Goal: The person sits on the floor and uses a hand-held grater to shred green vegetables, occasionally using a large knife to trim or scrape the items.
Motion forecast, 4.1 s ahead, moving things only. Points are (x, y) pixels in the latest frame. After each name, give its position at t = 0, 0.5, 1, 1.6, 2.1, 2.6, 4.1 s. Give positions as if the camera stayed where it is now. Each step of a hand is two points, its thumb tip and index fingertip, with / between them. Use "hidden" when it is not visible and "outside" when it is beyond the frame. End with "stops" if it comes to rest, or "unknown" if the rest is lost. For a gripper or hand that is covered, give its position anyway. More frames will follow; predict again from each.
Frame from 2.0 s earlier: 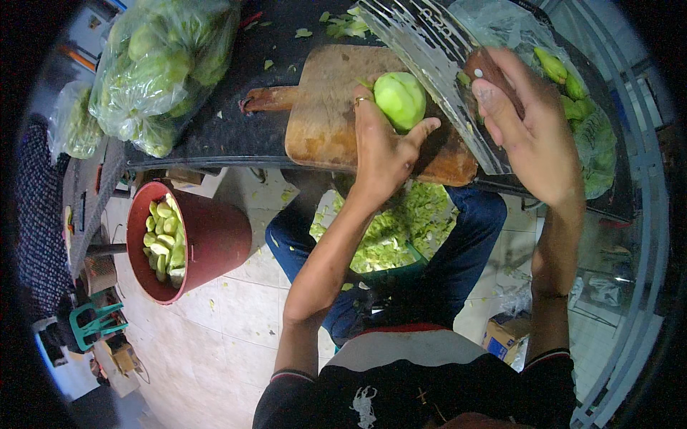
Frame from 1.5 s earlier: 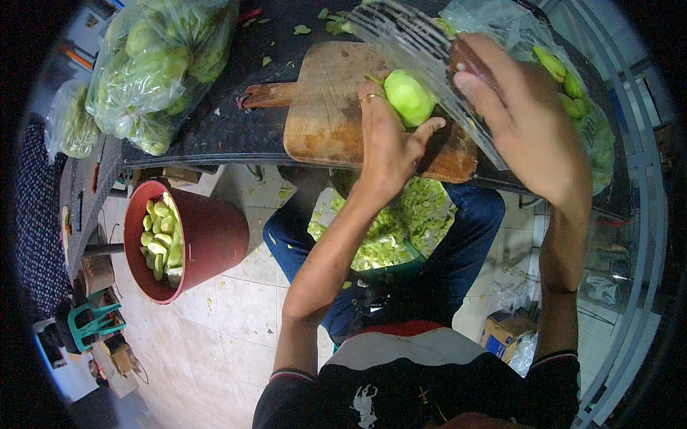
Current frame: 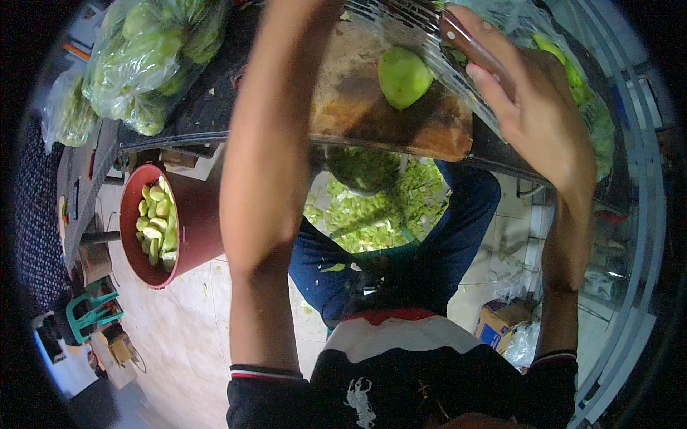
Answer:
large cleaver with wooden handle: (424, 41) (464, 60) (445, 68) (419, 100) (563, 118) (515, 189) (385, 206)
peeled green chayote: (404, 77) (404, 77) (404, 77) (403, 114) (396, 102) (387, 136) (344, 229)
right hand: (482, 69)/(462, 16) (498, 91)/(491, 46) (471, 97)/(461, 51) (471, 137)/(450, 89) (568, 169)/(582, 151) (520, 227)/(519, 215) (415, 192)/(400, 165)

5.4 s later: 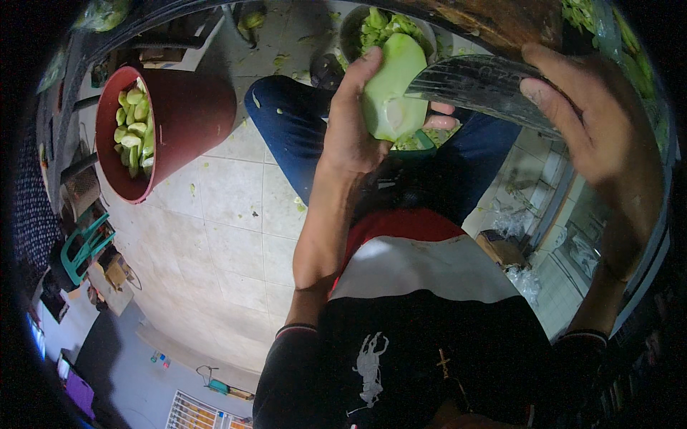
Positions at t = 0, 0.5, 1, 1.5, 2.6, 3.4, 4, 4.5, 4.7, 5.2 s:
large cleaver with wooden handle: (483, 88) (472, 100) (467, 109) (463, 105) (457, 129) (447, 136) (443, 142) (444, 148) (451, 144) (440, 155)
peeled green chayote: (394, 88) (385, 85) (385, 86) (386, 93) (385, 86) (379, 84) (378, 90) (383, 87) stops
left hand: (368, 48)/(428, 60) (351, 56)/(394, 51) (361, 52)/(407, 54) (375, 59)/(409, 62) (366, 51)/(397, 51) (336, 60)/(392, 57) (338, 65)/(390, 64) (354, 60)/(395, 62) (359, 60)/(398, 59) (354, 65)/(397, 64)
right hand: (545, 91)/(539, 55) (520, 102)/(519, 62) (512, 113)/(511, 80) (501, 96)/(502, 69) (487, 121)/(486, 107) (473, 127)/(468, 126) (466, 132)/(466, 136) (468, 137)/(464, 148) (478, 136)/(477, 140) (464, 144)/(455, 156)

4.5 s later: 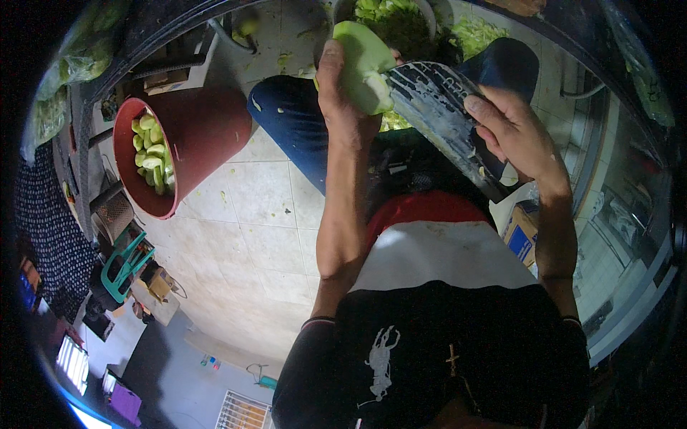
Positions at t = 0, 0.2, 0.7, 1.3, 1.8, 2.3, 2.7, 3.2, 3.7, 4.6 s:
large cleaver with wooden handle: (445, 118) (450, 112) (445, 127) (456, 106) (471, 96) (411, 86) (479, 122) (467, 101) (461, 109) (455, 110)
peeled green chayote: (364, 66) (371, 67) (370, 67) (371, 65) (399, 76) (390, 63) (369, 61) (367, 59) (367, 58) (363, 54)
left hand: (323, 47)/(373, 38) (326, 46)/(373, 35) (326, 51)/(376, 40) (322, 49)/(374, 34) (364, 51)/(394, 46) (362, 32)/(397, 31) (321, 44)/(374, 36) (313, 43)/(371, 29) stops
right hand: (468, 101)/(469, 115) (476, 98)/(479, 103) (468, 110)/(462, 124) (480, 95)/(482, 98) (505, 85)/(504, 61) (455, 108)/(459, 83) (520, 143)/(525, 133) (499, 99)/(503, 88) (493, 105)/(497, 104) (483, 105)/(484, 112)

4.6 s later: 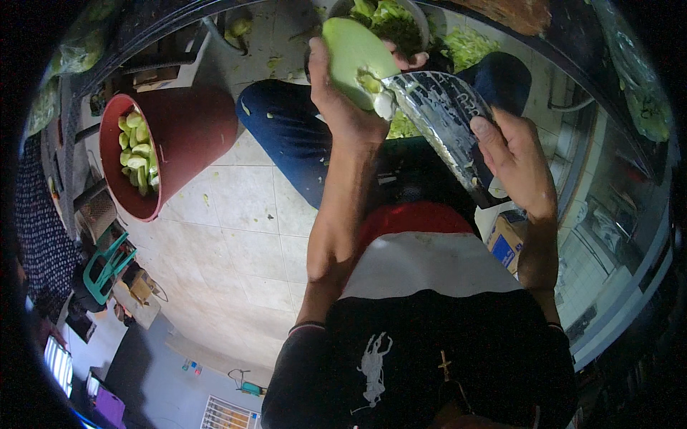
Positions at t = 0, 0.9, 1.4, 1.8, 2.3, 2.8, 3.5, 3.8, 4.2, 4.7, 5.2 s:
large cleaver with wooden handle: (449, 123) (420, 123) (414, 126) (442, 20) (465, 38) (539, 1) outside (520, 60) outside outside hidden
peeled green chayote: (360, 62) (349, 63) (344, 72) outside outside outside outside outside outside outside outside
left hand: (307, 46)/(374, 35) (290, 64)/(355, 35) (308, 73)/(324, 50) outside outside outside outside outside unknown
right hand: (477, 120)/(477, 126) (459, 174)/(445, 128) (449, 176)/(435, 126) (489, 117)/(485, 49) (503, 127)/(502, 66) (575, 44)/(584, 23) (579, 56)/(575, 20) (578, 112)/(576, 93) unknown

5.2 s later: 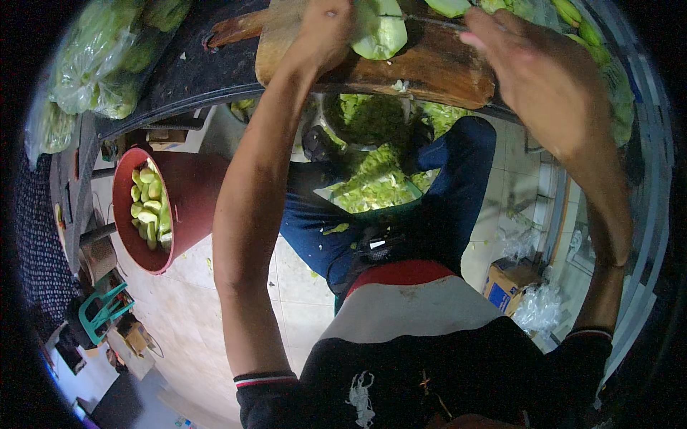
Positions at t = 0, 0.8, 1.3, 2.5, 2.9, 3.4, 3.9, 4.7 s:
large cleaver with wooden handle: (435, 21) (421, 47) (420, 104) (443, 27) (449, 74) (424, 61) (451, 72) (461, 79)
peeled green chayote: (378, 24) (377, 26) (377, 24) (385, 21) (383, 26) (372, 25) (374, 25) (358, 18)
left hand: outside outside outside outside outside (339, 5)/outside outside outside
right hand: (491, 52)/(471, 22) (496, 76)/(472, 53) (498, 126)/(469, 104) (493, 48)/(481, 15) (505, 93)/(495, 67) (485, 89)/(476, 70) (501, 93)/(491, 75) (491, 71)/(480, 83)

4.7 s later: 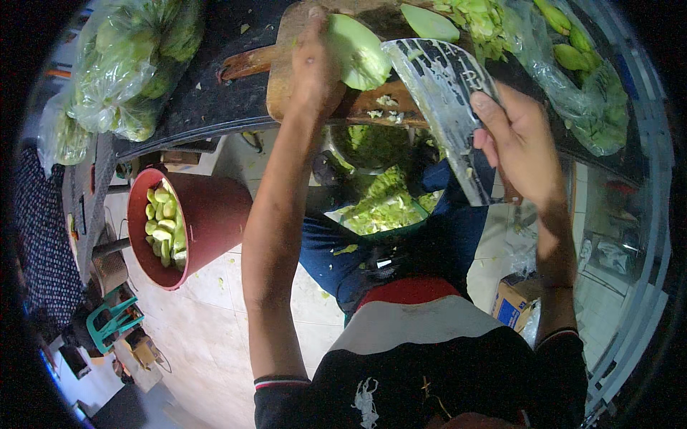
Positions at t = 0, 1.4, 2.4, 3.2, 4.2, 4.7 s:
large cleaver with wooden handle: (451, 107) (447, 139) (449, 142) (440, 144) (435, 149) (446, 112)
peeled green chayote: (357, 51) (375, 61) (379, 63) (381, 60) (376, 61) (373, 59)
left hand: (313, 10)/(341, 16) (343, 16)/(341, 7) (353, 16)/(358, 16) (353, 45)/(347, 12) (334, 33)/(333, 13) (338, 18)/(354, 22)
right hand: (477, 97)/(470, 109) (467, 138)/(461, 142) (470, 148)/(474, 134) (481, 166)/(483, 148) (479, 160)/(478, 142) (465, 100)/(465, 113)

